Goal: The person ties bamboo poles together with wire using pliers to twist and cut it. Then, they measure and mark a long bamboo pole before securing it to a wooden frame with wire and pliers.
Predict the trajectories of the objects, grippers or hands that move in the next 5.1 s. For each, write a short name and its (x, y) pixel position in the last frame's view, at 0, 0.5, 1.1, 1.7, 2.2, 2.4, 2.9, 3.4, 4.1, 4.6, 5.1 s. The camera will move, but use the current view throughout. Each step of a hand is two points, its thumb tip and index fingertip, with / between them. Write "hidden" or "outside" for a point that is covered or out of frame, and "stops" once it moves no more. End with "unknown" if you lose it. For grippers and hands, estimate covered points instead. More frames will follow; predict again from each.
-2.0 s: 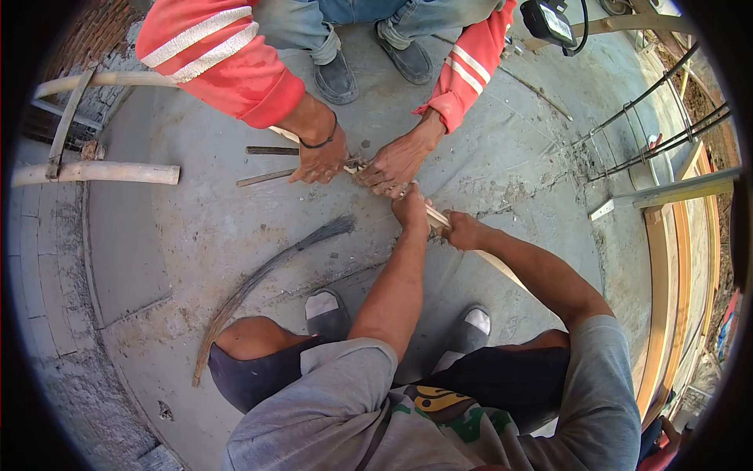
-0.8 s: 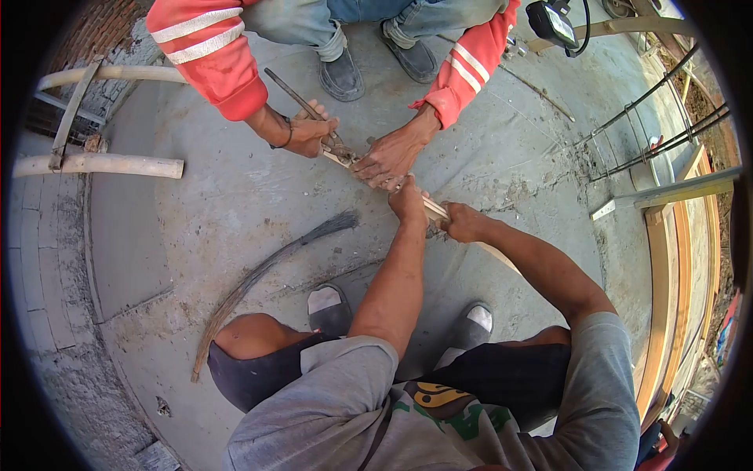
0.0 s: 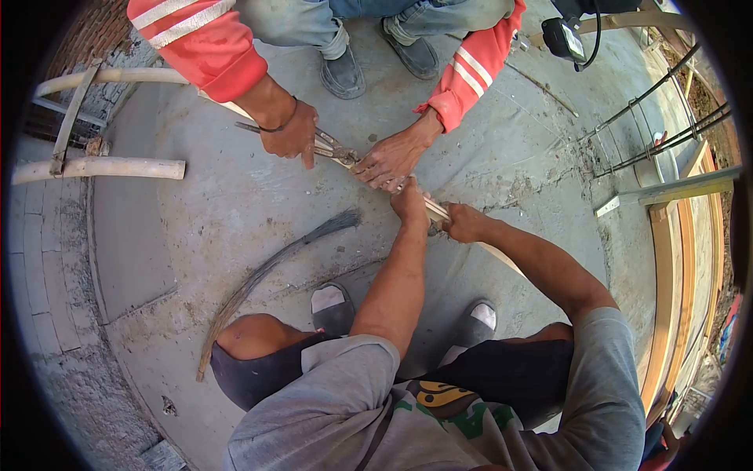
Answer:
left hand: (411, 176)/(413, 184) (414, 176)/(416, 184) (415, 174)/(415, 184) (415, 172)/(416, 182) (414, 171)/(416, 181) (413, 173)/(416, 182) (414, 168)/(417, 177) (411, 169)/(412, 180) (413, 168)/(417, 181) (422, 168)/(423, 180) (420, 160)/(421, 174)

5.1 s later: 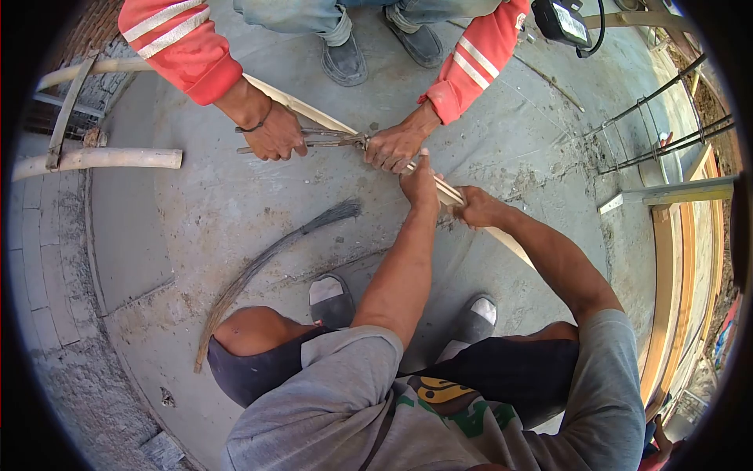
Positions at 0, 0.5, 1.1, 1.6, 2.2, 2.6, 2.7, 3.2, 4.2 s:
long split bamboo strips tied together: (435, 183) (436, 185) (442, 181) (420, 166) (422, 171) (423, 166) (483, 129) stops
bundle of dark tie wire: (265, 256) (265, 256) (265, 256) (265, 256) (265, 256) (265, 256) (275, 238) (241, 258) (234, 265)
left hand: (423, 150)/(424, 164) (426, 147)/(424, 160) (432, 144)/(431, 160) (416, 177)/(413, 186) (388, 182)/(372, 173) (280, 228)/(267, 212) (287, 238)/(272, 225) (288, 249)/(277, 240) (265, 265)/(262, 263)
right hand: (449, 210)/(450, 207) (445, 212)/(447, 211) (451, 210)/(454, 210) (440, 196)/(444, 193) (449, 190)/(460, 182) (451, 182)/(457, 175) (435, 187)/(436, 185) (251, 294)/(239, 302) (352, 212)/(349, 205)

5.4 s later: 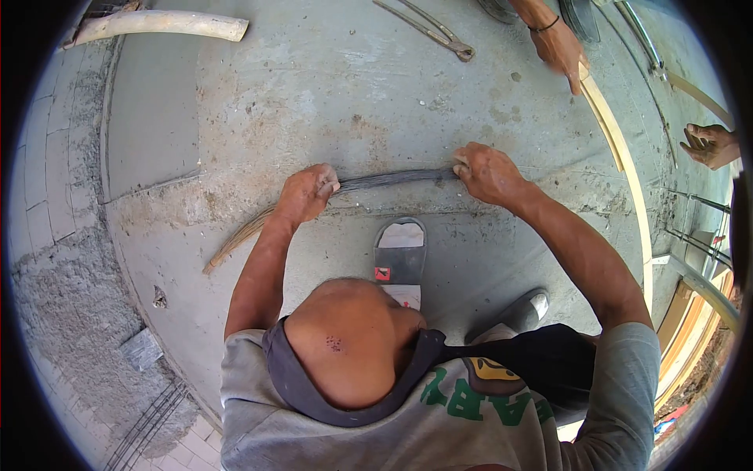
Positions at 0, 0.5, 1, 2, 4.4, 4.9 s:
bundle of dark tie wire: (324, 191) (420, 204) (504, 240) (468, 221) hidden (626, 374)
left hand: (335, 186)/(330, 183) (328, 175)/(323, 163) (399, 150)/(393, 135) (344, 154)/(337, 147) unknown
right hand: (463, 169)/(459, 156) (495, 164)/(490, 154) (532, 192)/(532, 179) (524, 181)/(523, 170) unknown

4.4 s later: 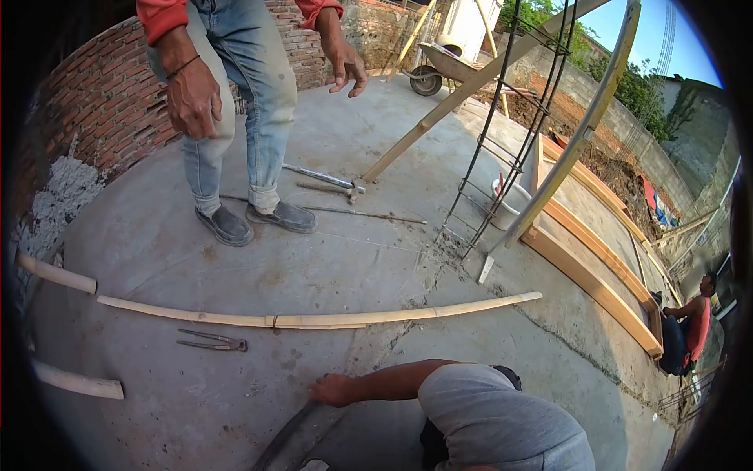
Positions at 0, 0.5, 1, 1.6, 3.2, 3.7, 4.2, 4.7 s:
single thin strand of tie wire: hidden hidden hidden (255, 412) hidden hidden hidden (352, 303)

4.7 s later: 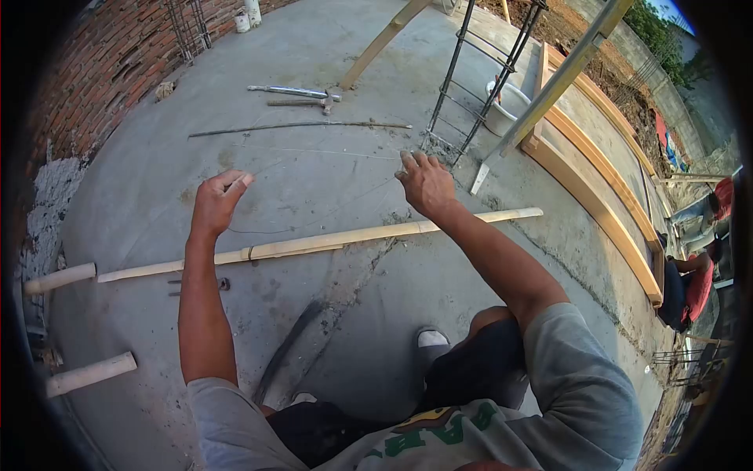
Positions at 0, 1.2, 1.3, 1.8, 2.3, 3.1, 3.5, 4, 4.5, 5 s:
single thin strand of tie wire: (308, 231) (303, 174) (326, 151) (327, 142) (287, 148) (281, 152) (285, 157) (285, 157) (299, 161) (303, 166)
left hand: (248, 179)/(244, 181) (193, 164)/(213, 164) (184, 166)/(205, 161) (348, 188)/(341, 188) (331, 170)/(330, 179) (313, 163)/(316, 164) (330, 165)/(332, 168) (329, 167)/(328, 174) (341, 181)/(338, 187) (341, 185)/(338, 191)
right hand: (399, 176)/(405, 156) (386, 181)/(388, 185) (387, 170)/(389, 179) (344, 215)/(352, 213) (350, 215)/(358, 217) (351, 206)/(350, 205) (361, 215)/(362, 215) (355, 214)/(357, 212) stops

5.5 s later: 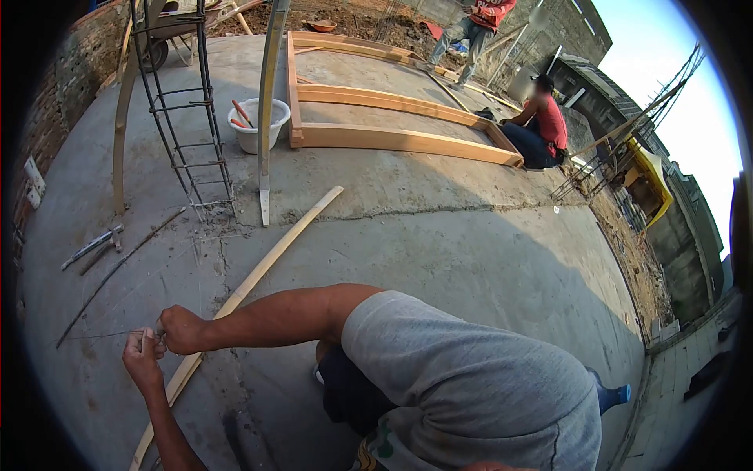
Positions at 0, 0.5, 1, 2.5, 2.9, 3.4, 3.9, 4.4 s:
single thin strand of tie wire: (115, 334) (116, 330) (123, 330) (131, 405) (134, 422) (135, 450) (129, 431) (101, 399)
right hand: (170, 337)/(170, 337) (163, 343)/(167, 336) (173, 337)/(173, 334) (225, 389)/(227, 386) (223, 399)/(227, 396) outside (207, 394)/(213, 396) (129, 319)/(131, 325)

